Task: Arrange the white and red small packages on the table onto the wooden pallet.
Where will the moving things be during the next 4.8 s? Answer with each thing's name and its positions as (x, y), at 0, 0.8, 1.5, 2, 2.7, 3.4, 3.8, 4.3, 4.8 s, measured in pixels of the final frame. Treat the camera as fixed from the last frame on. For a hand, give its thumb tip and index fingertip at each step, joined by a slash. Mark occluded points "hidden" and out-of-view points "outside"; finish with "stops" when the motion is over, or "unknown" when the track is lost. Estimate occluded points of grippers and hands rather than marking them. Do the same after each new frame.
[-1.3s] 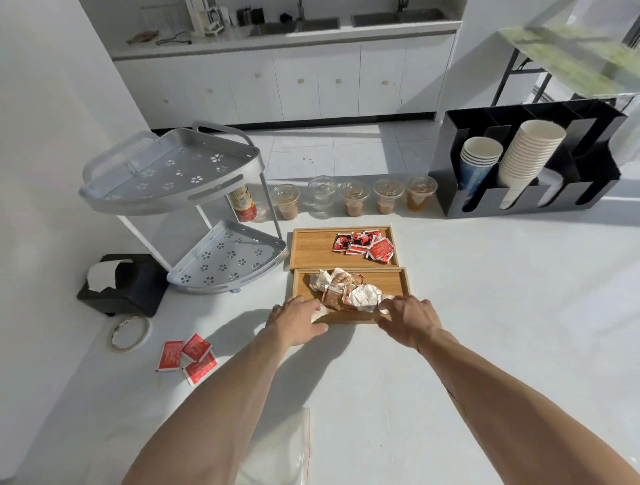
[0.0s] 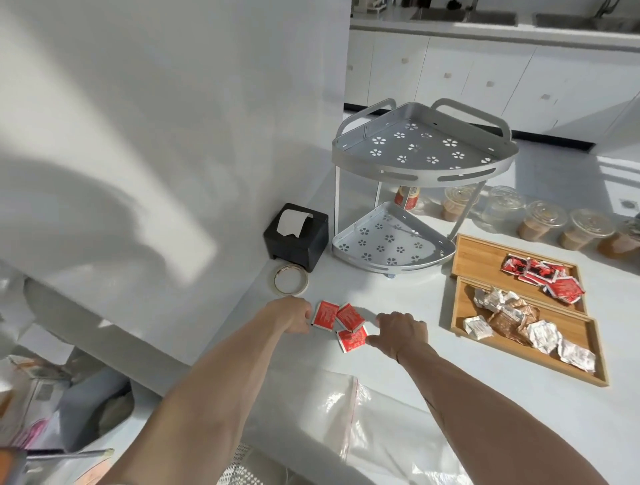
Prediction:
pair of red sachets: (337, 316) (338, 314) (345, 317) (351, 328) (410, 322) (478, 271) (480, 263) stops
single red sachet: (352, 339) (349, 341) (396, 345) (413, 359) (517, 387) (554, 303) (506, 280) (500, 276) (509, 275)
left hand: (305, 326)/(307, 314) (323, 316)/(325, 296) (337, 310)/(339, 306) (344, 320)/(349, 310) (411, 311)/(424, 316) (479, 262)/(491, 263) (480, 248)/(490, 250) (477, 251)/(479, 237) (467, 281)/(465, 272)
right hand: (369, 334)/(379, 322) (342, 329)/(364, 314) (399, 339)/(401, 328) (423, 356)/(424, 347) (522, 382)/(519, 370) (559, 294)/(555, 290) (515, 270)/(511, 270) (520, 268)/(517, 258) (503, 292)/(506, 287)

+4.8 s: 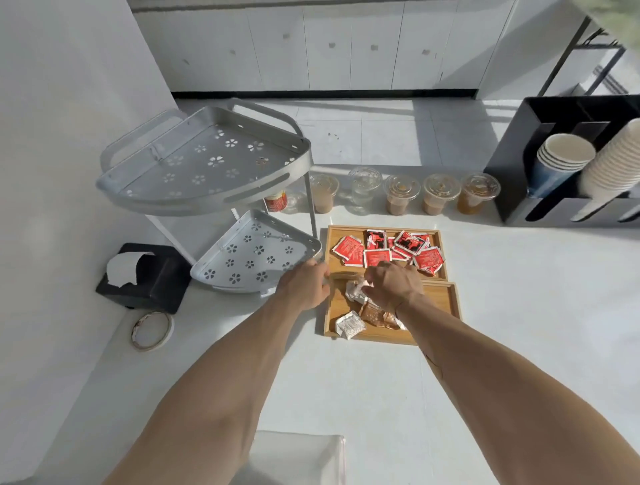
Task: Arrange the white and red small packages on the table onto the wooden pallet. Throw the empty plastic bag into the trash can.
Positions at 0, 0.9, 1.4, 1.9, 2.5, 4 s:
clear plastic zip bag: (201, 465) (201, 465) (199, 459) outside outside outside
clear plastic zip bag: (295, 460) (295, 460) (296, 455) (244, 444) outside outside
left hand: (326, 283)/(327, 273) (167, 457)/(180, 411) (143, 465)/(164, 453) outside outside outside
right hand: (361, 285)/(367, 277) (276, 469)/(285, 417) (283, 450)/(287, 439) (226, 450)/(225, 451) outside outside

